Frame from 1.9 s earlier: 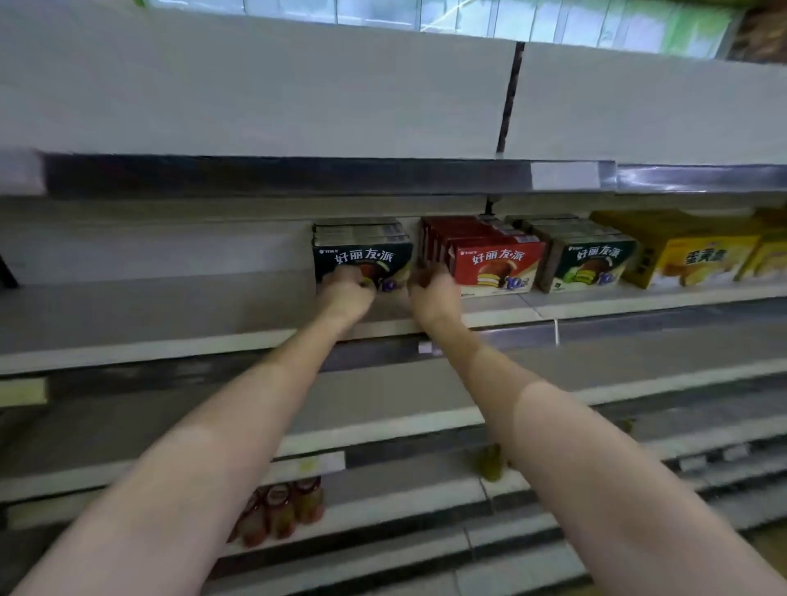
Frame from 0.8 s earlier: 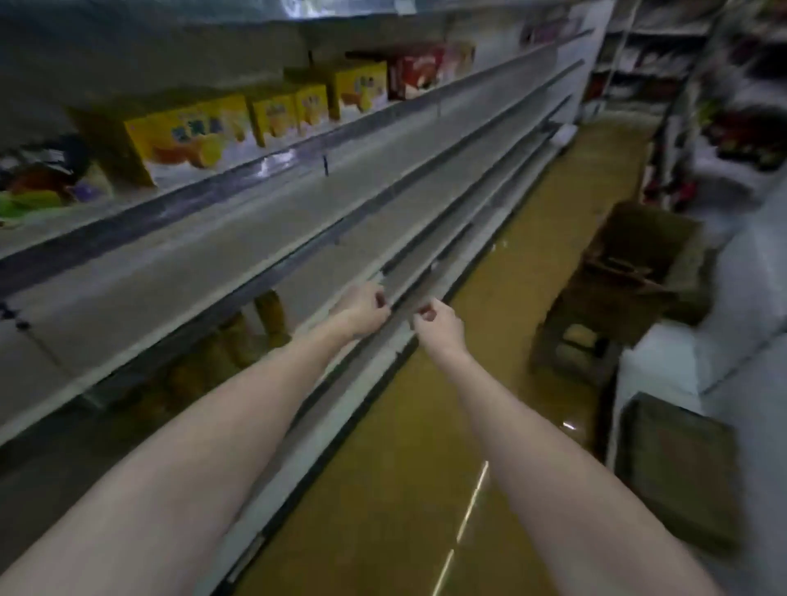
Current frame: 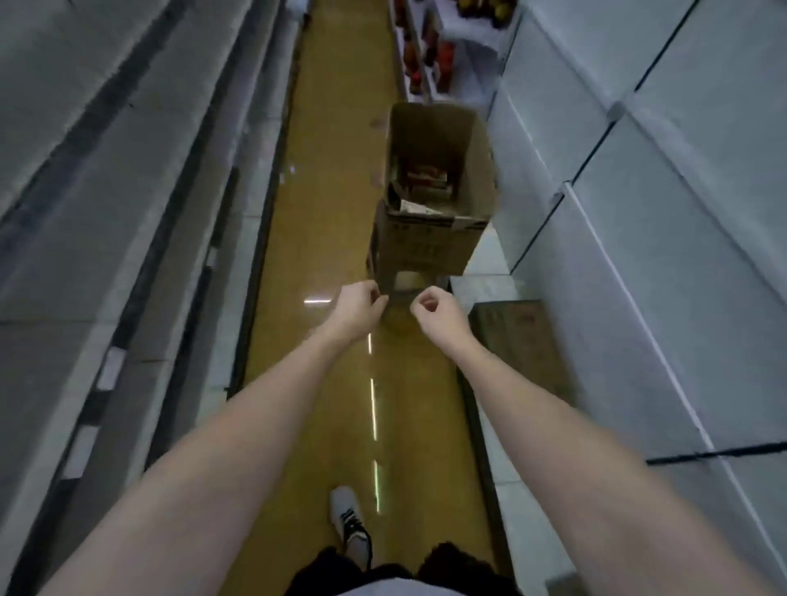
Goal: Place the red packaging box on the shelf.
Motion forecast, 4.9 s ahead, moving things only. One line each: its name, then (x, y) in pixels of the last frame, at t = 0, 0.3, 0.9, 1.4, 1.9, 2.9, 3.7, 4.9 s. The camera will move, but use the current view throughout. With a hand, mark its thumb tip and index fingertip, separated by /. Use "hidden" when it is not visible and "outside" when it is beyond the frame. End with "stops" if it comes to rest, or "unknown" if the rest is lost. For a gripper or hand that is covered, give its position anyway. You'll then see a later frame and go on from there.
green Orion pie box: (430, 192) (430, 192) (430, 192) (430, 192) (430, 192) (430, 192) (430, 192) (475, 168)
red Orion pie box: (427, 177) (427, 177) (427, 177) (427, 177) (427, 177) (429, 178) (424, 174) (470, 136)
left hand: (382, 297)/(374, 306) (405, 233)/(399, 241) (406, 149)/(405, 153) (413, 112)/(414, 114) (428, 128)/(430, 130) (429, 166)/(434, 174) (436, 168)/(454, 176) (480, 120)/(491, 129)
right hand: (413, 303)/(412, 306) (433, 244)/(433, 245) (428, 160)/(428, 160) (418, 132)/(419, 133) (433, 142)/(435, 142) (424, 170)/(426, 181) (430, 163)/(428, 182) (466, 126)/(470, 144)

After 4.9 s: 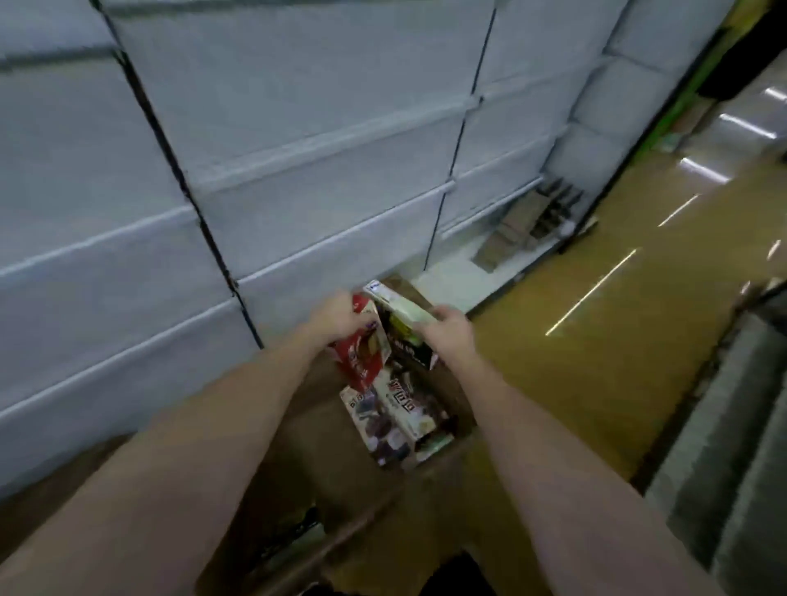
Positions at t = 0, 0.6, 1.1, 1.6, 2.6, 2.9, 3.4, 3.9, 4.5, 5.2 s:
green Orion pie box: (406, 322) (689, 245) outside outside outside outside outside outside outside outside
red Orion pie box: (362, 345) (655, 254) outside outside outside outside outside outside outside outside
left hand: (373, 319)/(365, 309) (700, 219)/(663, 217) outside outside outside outside outside outside outside outside
right hand: (414, 322)/(425, 315) (735, 258)/(743, 253) outside outside outside outside outside outside outside outside

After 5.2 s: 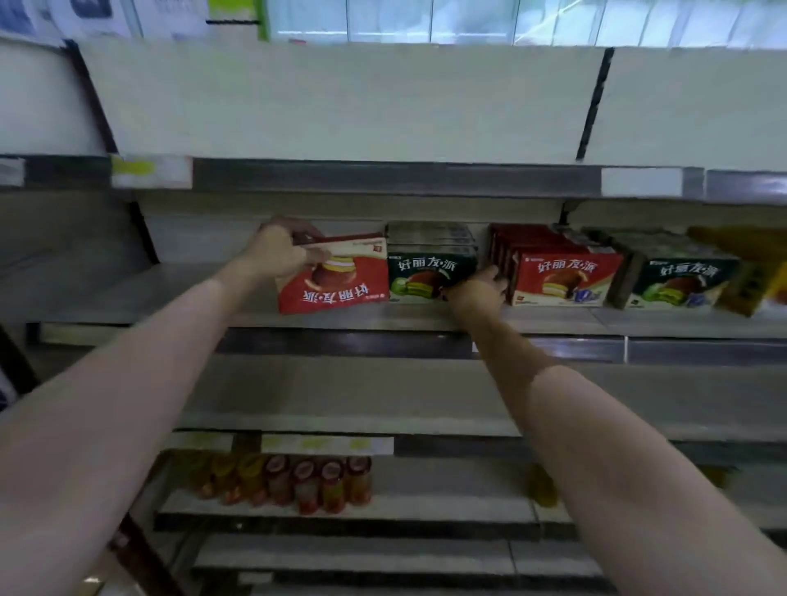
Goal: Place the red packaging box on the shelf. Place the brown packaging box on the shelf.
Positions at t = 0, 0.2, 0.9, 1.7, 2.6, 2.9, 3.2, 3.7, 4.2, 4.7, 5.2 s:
green Orion pie box: (430, 275) (448, 273) (415, 275) (415, 275) (415, 275) (415, 275) (415, 275) (415, 275) hidden hidden hidden
red Orion pie box: (333, 274) (368, 277) (565, 277) (579, 293) (571, 284) (570, 284) (574, 285) (568, 286) hidden hidden hidden
left hand: (330, 254)/(325, 241) (361, 254)/(356, 243) (535, 282)/(518, 263) (544, 310)/(520, 301) (529, 298)/(512, 287) (532, 296)/(515, 291) (531, 288)/(513, 280) (680, 374)/(679, 380) outside outside outside
right hand: (449, 289)/(497, 270) (451, 286)/(494, 276) (587, 293)/(597, 281) (603, 292)/(606, 260) (601, 304)/(613, 278) (601, 303)/(614, 281) (618, 296)/(622, 291) (763, 402)/(765, 414) outside outside outside

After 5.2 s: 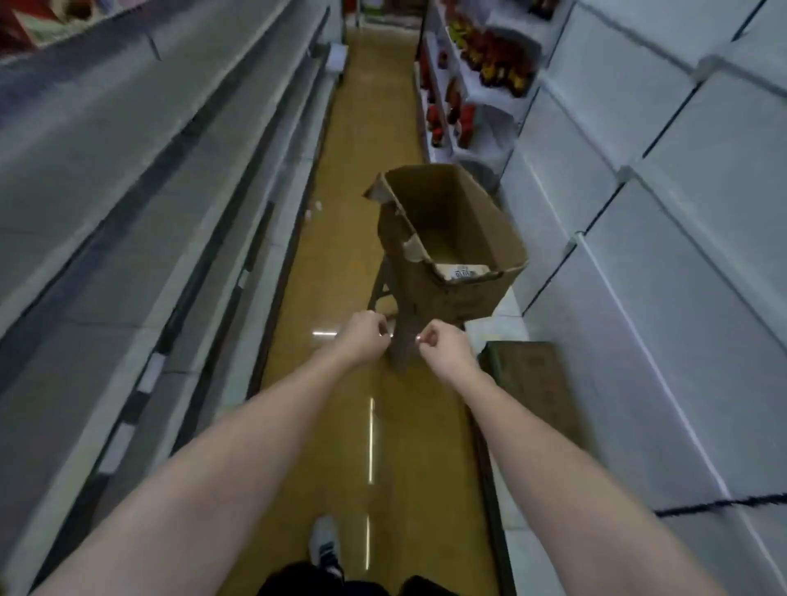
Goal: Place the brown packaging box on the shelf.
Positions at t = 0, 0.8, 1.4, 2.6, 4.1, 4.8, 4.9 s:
brown and white cocoa pie box: (464, 272) (464, 272) (463, 279) (403, 176) outside hidden hidden
left hand: (386, 335)/(387, 338) (457, 240)/(454, 240) (454, 271)/(434, 264) (404, 178)/(383, 174) unknown
right hand: (420, 342)/(420, 342) (483, 246)/(484, 244) (476, 269)/(485, 265) (420, 181)/(423, 183) outside unknown

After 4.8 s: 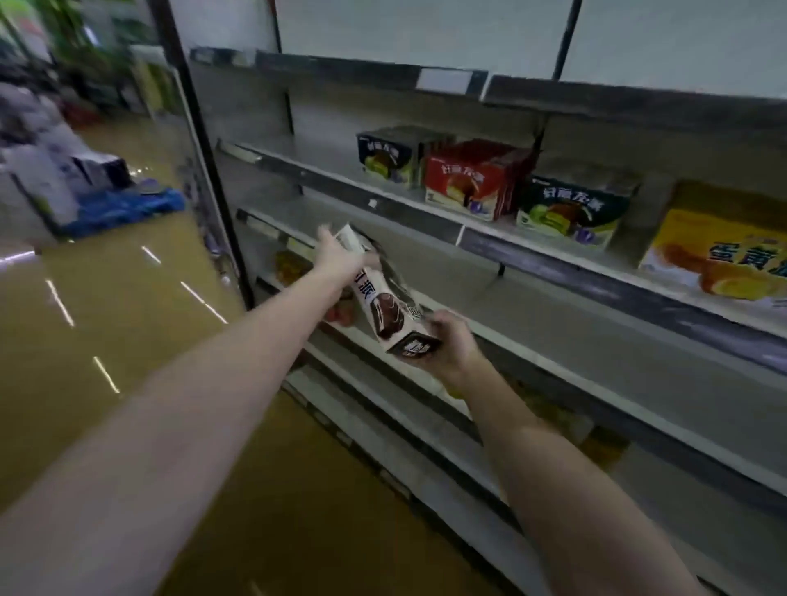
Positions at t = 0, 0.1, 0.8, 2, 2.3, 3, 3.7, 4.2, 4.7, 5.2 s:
brown and white cocoa pie box: (386, 295) (359, 289) (243, 225) (302, 143) (304, 134) (325, 124) (318, 117) (287, 110) (275, 117) hidden
left hand: (374, 261)/(324, 230) (360, 262)/(322, 226) (260, 197)/(267, 183) (312, 121)/(315, 128) (321, 127)/(328, 116) (346, 139)/(343, 120) (346, 134)/(352, 114) (336, 133)/(340, 132) (364, 214)/(353, 213) (471, 499)/(467, 493)
right hand: (416, 322)/(405, 321) (386, 313)/(379, 315) (280, 218)/(301, 221) (302, 127)/(314, 126) (322, 122)/(332, 116) (355, 142)/(364, 123) (355, 138)/(364, 118) (335, 136)/(342, 128) (367, 233)/(373, 225) (478, 545)/(494, 554)

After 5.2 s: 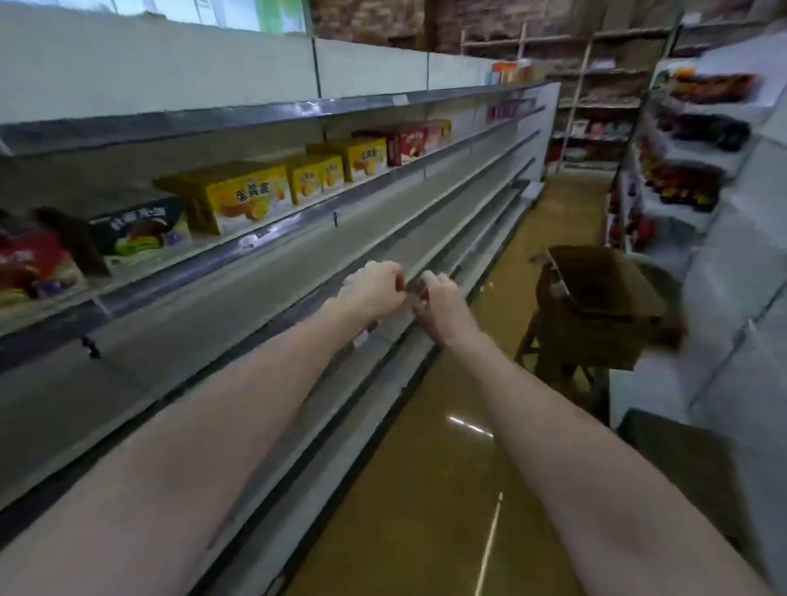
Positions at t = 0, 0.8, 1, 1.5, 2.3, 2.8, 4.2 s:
brown and white cocoa pie box: hidden hidden hidden (597, 278) (603, 309) (596, 335) (539, 226)
left hand: (403, 291)/(400, 293) (538, 248)/(536, 249) (560, 247)/(560, 245) (592, 252)/(592, 252) (593, 299)/(589, 300) (592, 333)/(586, 322) (538, 218)/(513, 211)
right hand: (417, 299)/(418, 295) (555, 256)/(555, 253) (571, 254)/(570, 251) (602, 269)/(603, 268) (616, 304)/(619, 306) (612, 329)/(616, 332) (543, 218)/(536, 207)

